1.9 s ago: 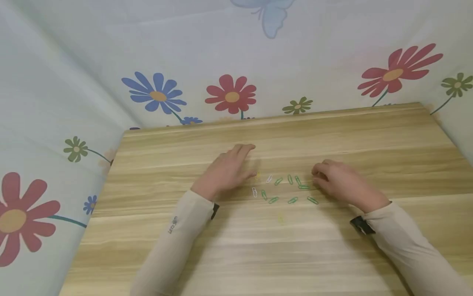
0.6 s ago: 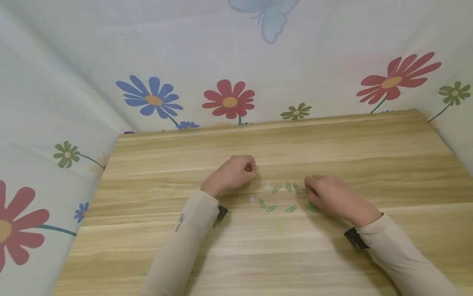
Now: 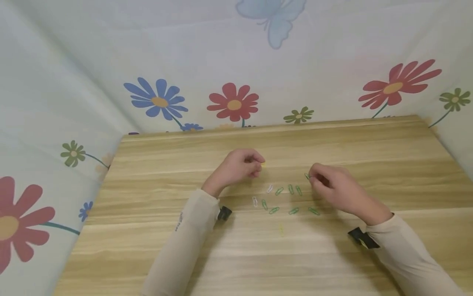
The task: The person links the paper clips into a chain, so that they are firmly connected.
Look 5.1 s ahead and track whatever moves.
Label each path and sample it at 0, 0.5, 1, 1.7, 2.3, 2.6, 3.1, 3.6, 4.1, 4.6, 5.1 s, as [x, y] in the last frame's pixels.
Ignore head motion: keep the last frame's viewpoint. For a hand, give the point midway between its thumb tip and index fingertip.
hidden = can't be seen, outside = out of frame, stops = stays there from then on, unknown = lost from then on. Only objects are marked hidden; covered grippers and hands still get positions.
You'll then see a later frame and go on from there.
yellow paper clip: [263, 166] [267, 161] [270, 162] [273, 172] [272, 175] hidden hidden hidden hidden [267, 165] [268, 164]
green paper clip: [307, 177] [283, 159] [278, 159] [283, 167] [280, 171] [275, 163] [269, 158] [270, 158] [274, 158] [277, 162] [277, 163]
green paper clip: [299, 191] [299, 191] [299, 191] [299, 191] [299, 191] [299, 191] [298, 191] [295, 182] [291, 172] [286, 159] [284, 161]
left hand: [257, 165] [263, 151] [264, 150] [268, 170] [269, 178] [264, 171] [258, 166] [259, 165] [261, 164] [264, 168] [265, 166]
right hand: [303, 181] [281, 165] [277, 165] [283, 165] [280, 170] [281, 165] [293, 187] [292, 185] [288, 158] [283, 161] [281, 163]

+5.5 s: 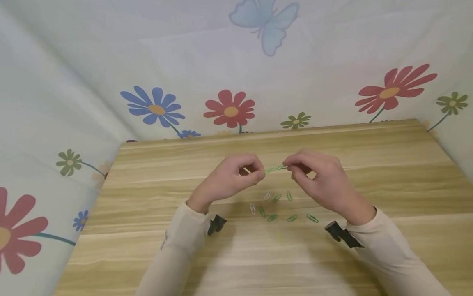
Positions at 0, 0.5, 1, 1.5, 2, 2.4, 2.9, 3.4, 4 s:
yellow paper clip: [264, 173] [266, 181] [268, 189] [254, 177] [254, 176] [253, 178] [253, 178] [254, 179] hidden
green paper clip: [271, 170] [277, 183] [273, 183] hidden hidden hidden hidden hidden hidden
green paper clip: [282, 168] [281, 175] [278, 175] [266, 159] [266, 157] [268, 160] [266, 163] stops
white paper clip: [268, 196] [268, 196] [268, 196] [268, 196] [268, 196] hidden hidden hidden [280, 168]
left hand: [259, 176] [271, 186] [269, 181] [256, 167] [255, 166] [257, 168] stops
right hand: [282, 167] [278, 172] [274, 171] [267, 183] [263, 194] [265, 200] [264, 203] [264, 198] [276, 164]

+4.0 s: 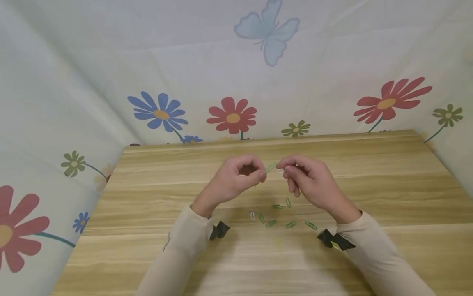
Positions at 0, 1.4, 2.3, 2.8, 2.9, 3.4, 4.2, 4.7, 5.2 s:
green paper clip: [270, 168] [270, 184] [272, 182] [270, 188] [268, 189] [265, 186] hidden hidden hidden
white paper clip: [281, 172] [276, 180] [276, 176] [275, 179] [275, 179] [276, 177] [269, 167] [256, 150] [258, 153]
left hand: [260, 175] [260, 189] [267, 180] [267, 182] [268, 182] [266, 184] [257, 172] [246, 159] [247, 162]
right hand: [276, 169] [276, 173] [276, 173] [273, 176] [273, 176] [274, 174] [280, 169] [280, 197] [279, 200]

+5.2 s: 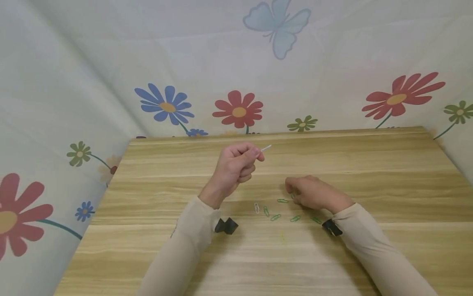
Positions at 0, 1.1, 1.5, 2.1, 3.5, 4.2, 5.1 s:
white paper clip: [266, 148] [283, 164] [285, 169] [284, 168] hidden hidden hidden
green paper clip: [293, 198] [289, 170] [289, 169] [295, 164] [280, 164] [272, 155] [274, 157]
green paper clip: [282, 201] [282, 201] [282, 201] [282, 201] [282, 201] [282, 201] [291, 173]
left hand: [255, 157] [272, 168] [274, 172] [274, 172] [266, 173] [259, 165] [264, 166]
right hand: [285, 196] [291, 167] [288, 168] [296, 163] [283, 173] [280, 201] [288, 176]

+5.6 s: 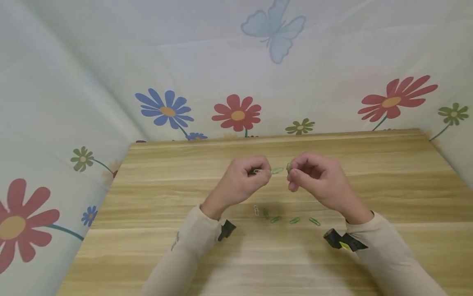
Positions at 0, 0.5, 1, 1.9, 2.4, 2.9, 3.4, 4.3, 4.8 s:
white paper clip: [257, 171] [256, 170] [258, 179] [262, 194] hidden hidden hidden [236, 165] hidden
green paper clip: [289, 166] [285, 174] [290, 173] [280, 176] [244, 146] [237, 141] [243, 145] [249, 144] [263, 163]
white paper clip: [256, 210] [256, 210] [256, 210] [256, 210] [256, 210] [256, 210] [255, 209] [265, 183] [271, 171]
left hand: [263, 176] [263, 176] [269, 186] [267, 182] [235, 157] [233, 152] [237, 154] [242, 154] [255, 170]
right hand: [284, 172] [284, 179] [291, 173] [285, 177] [268, 193] [251, 206] [249, 208] [261, 184] [270, 172]

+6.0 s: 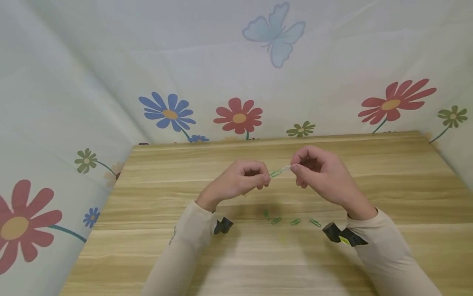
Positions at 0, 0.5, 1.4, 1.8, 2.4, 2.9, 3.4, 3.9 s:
yellow paper clip: hidden hidden [234, 195] [262, 197] [247, 194] [250, 192] [250, 193] [252, 196]
green paper clip: hidden hidden [237, 190] [257, 192] [247, 190] stops
white paper clip: [286, 168] [282, 174] [259, 155] [258, 155] [256, 156] [256, 157] [256, 158] [264, 162]
green paper clip: [267, 215] [267, 215] [267, 215] hidden hidden hidden hidden [280, 175]
left hand: [263, 181] [274, 183] [248, 165] [248, 164] [246, 165] [245, 166] [247, 166] [253, 169]
right hand: [286, 167] [283, 173] [270, 185] [262, 208] [266, 214] [267, 217] [268, 213] [276, 174]

